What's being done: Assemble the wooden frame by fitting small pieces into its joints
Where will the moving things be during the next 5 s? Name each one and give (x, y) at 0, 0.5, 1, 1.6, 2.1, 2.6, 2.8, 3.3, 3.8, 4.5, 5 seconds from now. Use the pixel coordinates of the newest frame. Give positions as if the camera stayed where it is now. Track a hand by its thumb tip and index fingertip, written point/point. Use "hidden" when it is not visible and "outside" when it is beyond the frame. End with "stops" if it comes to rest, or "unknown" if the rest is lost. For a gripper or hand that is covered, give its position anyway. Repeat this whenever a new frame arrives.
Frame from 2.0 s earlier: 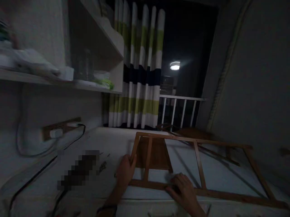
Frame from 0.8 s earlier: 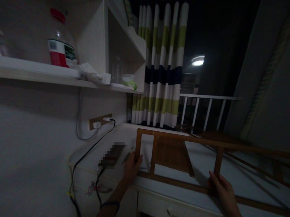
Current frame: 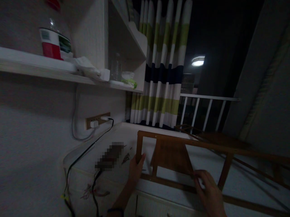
ladder-shaped wooden frame: (225, 173) (223, 174) (224, 174) (226, 175) (232, 177) (238, 178) (237, 177) (238, 178) (238, 178) (240, 178) (244, 179)
wooden shelf panel: (173, 156) (171, 154) (170, 153) (170, 152) (172, 147) (172, 139) (169, 141) (169, 142) (167, 141) (166, 141) (165, 145)
right hand: (195, 178)/(192, 174) (176, 171)/(168, 160) (176, 169)/(169, 162) (168, 166)/(167, 154) (169, 162)/(168, 149) (171, 158)/(172, 145) (169, 160)/(169, 144) (164, 161)/(168, 143) (161, 161)/(165, 144) (161, 162)/(164, 145) (159, 162)/(162, 147)

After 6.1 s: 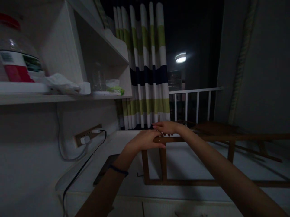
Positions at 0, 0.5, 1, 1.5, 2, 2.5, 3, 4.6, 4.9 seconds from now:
left hand: (166, 148)/(162, 139) (166, 148)/(163, 138) (165, 147)/(165, 138) (164, 144)/(165, 134) (164, 142)/(162, 136) (165, 143)/(162, 136) (165, 143)/(162, 136) (163, 144)/(160, 133) (128, 139)/(127, 136)
right hand: (154, 125)/(155, 127) (154, 127)/(155, 134) (158, 130)/(159, 135) (160, 131)/(160, 134) (159, 131)/(160, 134) stops

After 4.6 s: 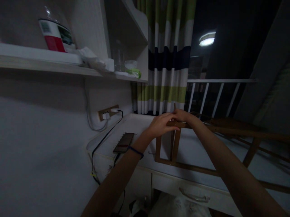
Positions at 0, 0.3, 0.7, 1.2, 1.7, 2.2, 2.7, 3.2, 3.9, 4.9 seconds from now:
small metal screw: hidden hidden hidden hidden hidden hidden (175, 128) (177, 124) (176, 122) hidden
left hand: (179, 129)/(177, 119) (143, 119)/(143, 117) (134, 147)/(134, 147) (133, 147)/(134, 147) (131, 148)/(136, 145) (136, 143)/(138, 144) (170, 137)/(173, 133) (174, 130)/(177, 126) (173, 127)/(175, 124) (177, 127)/(176, 121)

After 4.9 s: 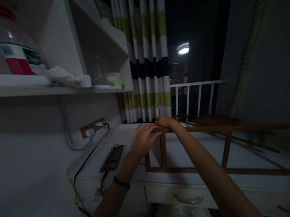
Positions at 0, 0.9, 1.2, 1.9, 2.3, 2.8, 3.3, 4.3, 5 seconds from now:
ladder-shaped wooden frame: (226, 149) (226, 151) (226, 150) (225, 151) (226, 151) (224, 154) (224, 154) (225, 155) (224, 157)
left hand: (161, 133)/(160, 128) (161, 133)/(160, 128) (161, 134)/(160, 129) (161, 133)/(160, 129) (160, 132)/(161, 130) (160, 132)/(160, 131) (160, 132)/(161, 130) (159, 130)/(160, 131) (141, 136)/(143, 130)
right hand: (153, 123)/(157, 126) (155, 124)/(157, 127) (156, 124)/(157, 128) (156, 124)/(158, 127) (155, 124)/(158, 127) (156, 124)/(158, 127) (157, 124)/(158, 129) (160, 133)/(155, 128) (158, 136)/(156, 134)

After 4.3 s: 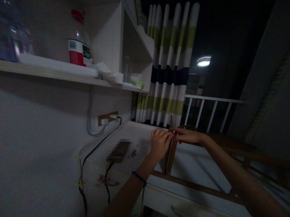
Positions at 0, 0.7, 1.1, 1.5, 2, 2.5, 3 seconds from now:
left hand: (172, 135)/(172, 136) (155, 136)/(158, 131) (130, 153)/(134, 151) (131, 156)/(133, 156) (133, 155)/(133, 156) (152, 189)/(155, 190) (162, 180)/(163, 182)
right hand: (173, 138)/(168, 132) (171, 140)/(168, 138) (171, 140)/(169, 140) stops

